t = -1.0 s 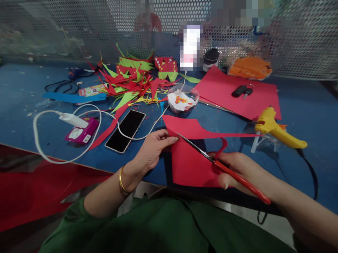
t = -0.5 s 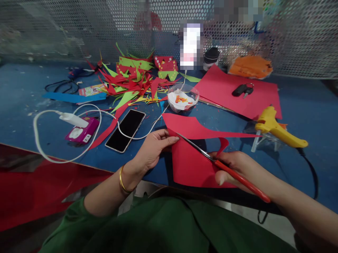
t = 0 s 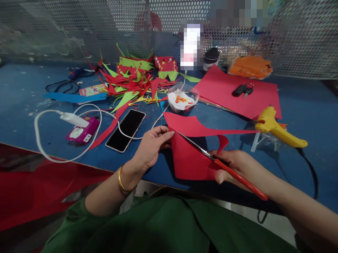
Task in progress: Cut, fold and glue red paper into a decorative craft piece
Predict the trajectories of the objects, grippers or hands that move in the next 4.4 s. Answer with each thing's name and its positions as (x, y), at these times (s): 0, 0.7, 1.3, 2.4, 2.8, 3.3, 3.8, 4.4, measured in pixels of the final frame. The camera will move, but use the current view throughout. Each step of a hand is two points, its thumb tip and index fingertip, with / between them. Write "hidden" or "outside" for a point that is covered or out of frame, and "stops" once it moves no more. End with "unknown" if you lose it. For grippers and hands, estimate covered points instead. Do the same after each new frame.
scissors with red and yellow handles: (217, 161) (216, 162) (216, 162) (215, 160) (215, 160) (217, 155) (254, 146) (217, 96)
folded red paper triangle: (192, 157) (194, 162) (195, 162) (193, 162) (192, 162) (191, 159) (187, 162) (183, 167)
left hand: (177, 132)/(172, 133) (180, 135)/(175, 136) (181, 137)/(175, 138) (180, 137)/(177, 139) (180, 138)/(177, 139) (179, 137)/(175, 135) (178, 138)/(175, 132) (177, 138)/(173, 133)
right hand: (205, 174)/(208, 168) (207, 179)/(221, 174) (207, 177)/(214, 171) (212, 177)/(205, 165) (209, 175)/(204, 164) (218, 173)/(209, 164) (253, 144)/(242, 136) (210, 104)/(216, 99)

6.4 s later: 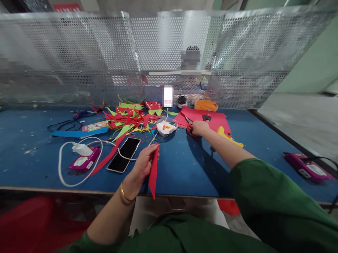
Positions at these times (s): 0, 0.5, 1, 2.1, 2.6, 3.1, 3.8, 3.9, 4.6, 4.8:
folded red paper triangle: (154, 172) (154, 172) (169, 173) (187, 172) (186, 172) (184, 144) (178, 141) (177, 144) (182, 159) (182, 156)
left hand: (161, 145)/(158, 147) (161, 146)/(159, 146) (167, 144)/(163, 145) (181, 157)/(180, 156) (185, 160)/(184, 157) (172, 130)/(168, 126) (180, 141)/(178, 140) (180, 143)/(179, 142) (178, 171)/(181, 168) (176, 165)/(176, 167)
right hand: (190, 130)/(192, 126) (191, 125)/(194, 121) (175, 152)/(177, 157) (192, 157)/(201, 171) (189, 156)/(194, 158) (194, 133)/(196, 136) (196, 140)/(183, 135) (191, 146)/(179, 145) (191, 167)/(186, 164) (191, 164)/(189, 165)

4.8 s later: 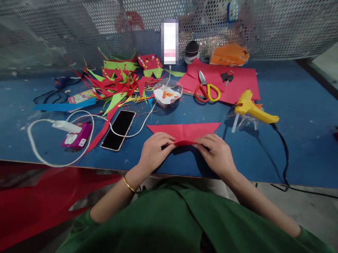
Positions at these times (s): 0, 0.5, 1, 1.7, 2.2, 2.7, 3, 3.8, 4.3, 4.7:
left hand: (175, 144)/(175, 146) (172, 138)/(169, 143) (172, 137)/(168, 142) (172, 137)/(169, 142) (172, 137)/(171, 139) (182, 152)/(187, 140) (190, 162)/(187, 142) (178, 160)/(175, 142) (188, 163)/(183, 144) (187, 163)/(186, 144)
right hand: (194, 143)/(191, 144) (193, 138)/(194, 135) (192, 136)/(195, 132) (193, 136)/(195, 133) (193, 137)/(195, 133) (193, 138)/(195, 134) (201, 137)/(200, 132) (185, 165)/(192, 143) (188, 164)/(196, 142) (188, 163)/(195, 142)

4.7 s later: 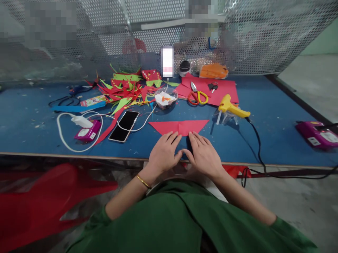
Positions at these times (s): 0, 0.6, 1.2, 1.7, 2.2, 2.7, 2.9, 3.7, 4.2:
left hand: (182, 151)/(181, 136) (181, 150)/(181, 136) (184, 152)/(181, 137) (184, 153)/(181, 137) (183, 155)/(180, 137) (179, 150)/(178, 136) (171, 150)/(171, 136) (182, 156)/(180, 136) (183, 154)/(180, 135)
right hand: (183, 150)/(189, 134) (183, 149)/(188, 134) (187, 148)/(187, 133) (186, 148)/(187, 133) (187, 147)/(192, 130) (183, 148)/(186, 133) (187, 148)/(189, 132) stops

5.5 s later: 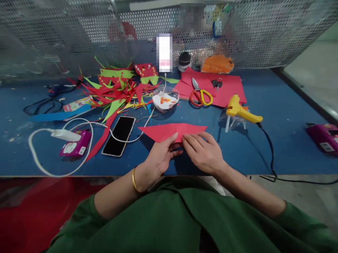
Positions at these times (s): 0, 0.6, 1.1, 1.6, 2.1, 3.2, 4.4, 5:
scissors with red and yellow handles: (199, 93) (197, 92) (196, 91) (221, 102) (209, 110) (211, 109) (189, 125) (185, 131)
folded red paper triangle: (174, 133) (159, 113) (166, 115) (157, 101) (174, 106) (176, 105) (142, 88) (156, 99)
left hand: (179, 133)/(178, 136) (167, 115)/(162, 114) (167, 117)/(163, 118) (163, 103)/(158, 108) (172, 109)/(170, 111) (177, 112)/(175, 114) (149, 98)/(149, 100) (160, 106)/(160, 107)
right hand: (188, 145)/(180, 140) (197, 105)/(199, 101) (193, 91)/(197, 88) (198, 101)/(206, 97) (185, 109)/(193, 115) (187, 108)/(193, 115) (181, 128)/(177, 124) (180, 130)/(173, 132)

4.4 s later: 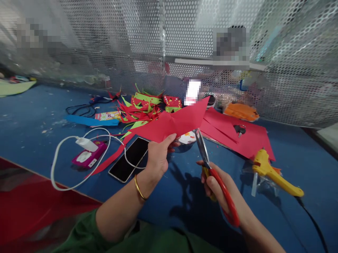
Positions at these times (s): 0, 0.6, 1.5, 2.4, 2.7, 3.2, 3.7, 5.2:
scissors with red and yellow handles: (210, 171) (205, 177) stops
folded red paper triangle: (172, 123) (182, 135) (183, 137) stops
left hand: (177, 134)/(176, 134) (185, 143)/(184, 143) (188, 145)/(188, 146) (188, 146)/(187, 148) stops
right hand: (203, 176)/(196, 166) (203, 181)/(190, 174) (203, 180)/(189, 173) (201, 179)/(189, 172) (200, 178)/(189, 172) (207, 181)/(189, 172) (208, 184)/(188, 175) (201, 181)/(190, 174)

